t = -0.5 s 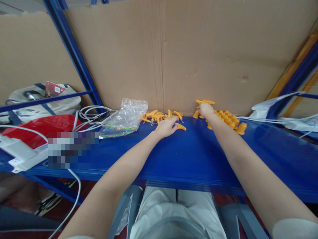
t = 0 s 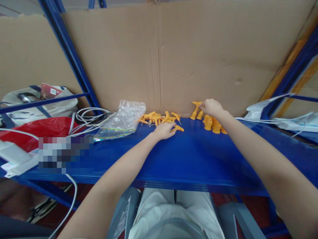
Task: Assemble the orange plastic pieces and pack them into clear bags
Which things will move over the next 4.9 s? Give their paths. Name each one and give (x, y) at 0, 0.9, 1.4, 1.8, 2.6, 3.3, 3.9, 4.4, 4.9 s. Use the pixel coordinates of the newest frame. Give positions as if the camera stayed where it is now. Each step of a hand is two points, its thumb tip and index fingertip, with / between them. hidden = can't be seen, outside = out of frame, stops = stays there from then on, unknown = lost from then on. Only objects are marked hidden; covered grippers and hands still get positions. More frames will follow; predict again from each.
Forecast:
orange plastic sleeve: hidden (200, 126) (194, 126) (193, 127) (193, 125) (190, 123) stops
left hand: (175, 130)/(175, 127) (174, 131)/(176, 128) (169, 129)/(179, 128) (172, 130)/(174, 129) (172, 127)/(173, 123) stops
right hand: (202, 108)/(200, 108) (201, 122)/(200, 123) (192, 129)/(193, 127) (195, 129)/(192, 125) (193, 127)/(191, 124) (190, 125)/(186, 121) (190, 126)/(190, 120) (190, 124)/(191, 121) (191, 117)/(191, 125)

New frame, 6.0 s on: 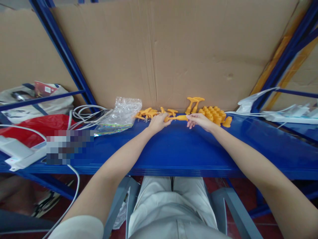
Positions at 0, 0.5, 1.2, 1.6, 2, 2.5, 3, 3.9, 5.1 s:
orange T-handle with metal screw: (171, 118) (171, 118) (171, 118) (171, 118) (171, 119) (171, 118) (172, 118) (174, 121) (190, 98)
orange plastic sleeve: (182, 118) (182, 118) (183, 118) (182, 117) (182, 118) (182, 117) (183, 118) (181, 122) (189, 110)
left hand: (170, 120)/(169, 117) (170, 120)/(168, 117) (171, 121)/(169, 117) (171, 120)/(169, 117) (171, 121)/(169, 116) (171, 120)/(168, 116) (173, 120)/(171, 116) (173, 122)/(175, 119) (171, 122)/(178, 121)
right hand: (183, 115)/(187, 122) (182, 120)/(184, 118) (183, 114)/(185, 121) (183, 120)/(182, 114) (181, 116)/(184, 120) (182, 118)/(183, 116) (184, 111)/(187, 122) (181, 127)/(175, 125) (189, 106)/(186, 105)

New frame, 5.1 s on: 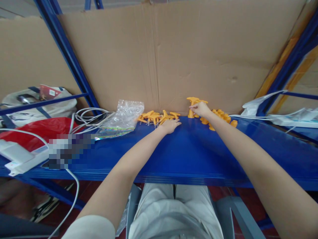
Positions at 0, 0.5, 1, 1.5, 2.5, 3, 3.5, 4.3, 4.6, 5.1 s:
assembled orange corkscrew: (194, 107) (194, 107) (194, 107) (194, 107) (195, 105) (202, 111) (195, 115) (194, 114) (195, 106) (192, 106)
orange T-handle with metal screw: (193, 101) (186, 104) stops
orange plastic sleeve: (191, 113) (184, 113) stops
left hand: (174, 125)/(181, 124) (172, 128)/(174, 129) (173, 130)/(176, 132) stops
right hand: (192, 109)/(188, 108) (186, 111)/(182, 109) (185, 111)/(181, 108) (187, 113)/(183, 108) (187, 112)/(183, 109) (188, 114)/(183, 110) (190, 111)/(185, 110) (194, 112)/(192, 115) (190, 113)/(189, 115) (188, 114)/(188, 117)

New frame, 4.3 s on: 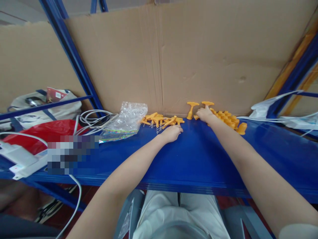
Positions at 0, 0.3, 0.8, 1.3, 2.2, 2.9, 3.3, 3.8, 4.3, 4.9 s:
assembled orange corkscrew: (200, 116) (200, 107) (197, 107) (204, 112) (197, 116) (200, 117) stops
orange plastic sleeve: hidden hidden hidden hidden hidden hidden (213, 122) (211, 124) (203, 125) (199, 127)
left hand: (178, 132)/(181, 134) (179, 132)/(181, 134) (179, 132)/(181, 134) (179, 132)/(181, 134) (179, 132)/(181, 134) (180, 132)/(183, 134) (190, 135)/(191, 133) (177, 129)/(183, 125) (179, 132)/(182, 127) (175, 129)/(176, 127)
right hand: (198, 114)/(197, 116) (194, 115)/(194, 117) (193, 116)/(193, 119) (197, 115)/(196, 117) (197, 115)/(194, 115) (210, 111)/(208, 111) (212, 121)/(209, 118) (210, 121)/(210, 121) (198, 128)/(198, 125) (198, 129)/(195, 126)

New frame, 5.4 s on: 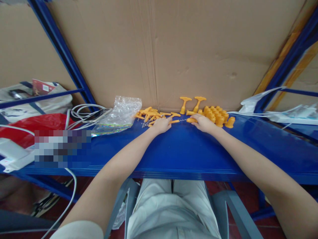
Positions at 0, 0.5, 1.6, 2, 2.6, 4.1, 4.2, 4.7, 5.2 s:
orange plastic sleeve: (191, 121) (187, 120) (186, 117) (186, 118) (187, 117) (185, 117) stops
right hand: (192, 122)/(188, 119) (187, 121)/(183, 116) (188, 117)/(186, 114) (188, 116)/(187, 117) (188, 119)/(189, 115) (187, 118)/(186, 117) (187, 116)/(188, 120) (187, 113)/(188, 122) (187, 113)/(188, 123)

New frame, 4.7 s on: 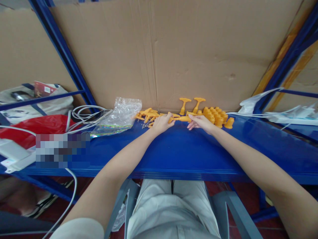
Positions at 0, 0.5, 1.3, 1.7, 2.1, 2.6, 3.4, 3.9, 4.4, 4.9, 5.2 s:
assembled orange corkscrew: (198, 104) (198, 104) (198, 104) (198, 104) (198, 104) (198, 104) (198, 104) (198, 104) (198, 104) (198, 104) (205, 107)
orange T-handle with metal screw: (185, 101) (185, 101) (185, 101) (185, 101) (185, 101) (185, 101) (185, 101) (186, 102) (186, 101) (193, 103) (195, 106)
orange plastic sleeve: (182, 111) (182, 111) (182, 111) (182, 111) (182, 111) (182, 111) hidden hidden hidden (188, 107) hidden
orange T-handle with metal screw: (173, 119) (173, 119) (173, 119) (183, 113) (189, 110) (191, 109) (183, 98) (177, 101) (175, 101) (180, 101) (181, 101)
orange plastic sleeve: (185, 119) (185, 119) (184, 119) (191, 117) (194, 117) (195, 118) (183, 111) (178, 112) (175, 111) (177, 112) (178, 111)
orange T-handle with metal screw: hidden hidden hidden (174, 116) (174, 116) (176, 121) (177, 123) stops
left hand: (173, 121)/(172, 117) (173, 121)/(172, 117) (173, 121)/(172, 116) (173, 123)/(173, 114) (172, 124)/(171, 123) (173, 123)/(171, 126) stops
right hand: (187, 114)/(188, 122) (186, 114)/(188, 123) (184, 126)/(179, 123) (190, 121)/(185, 121) (193, 119)/(188, 118) (193, 118)/(189, 117) (181, 107)/(178, 105) (178, 108)/(174, 107) (175, 108)/(172, 107) (179, 108)/(175, 107) (178, 108)/(175, 107)

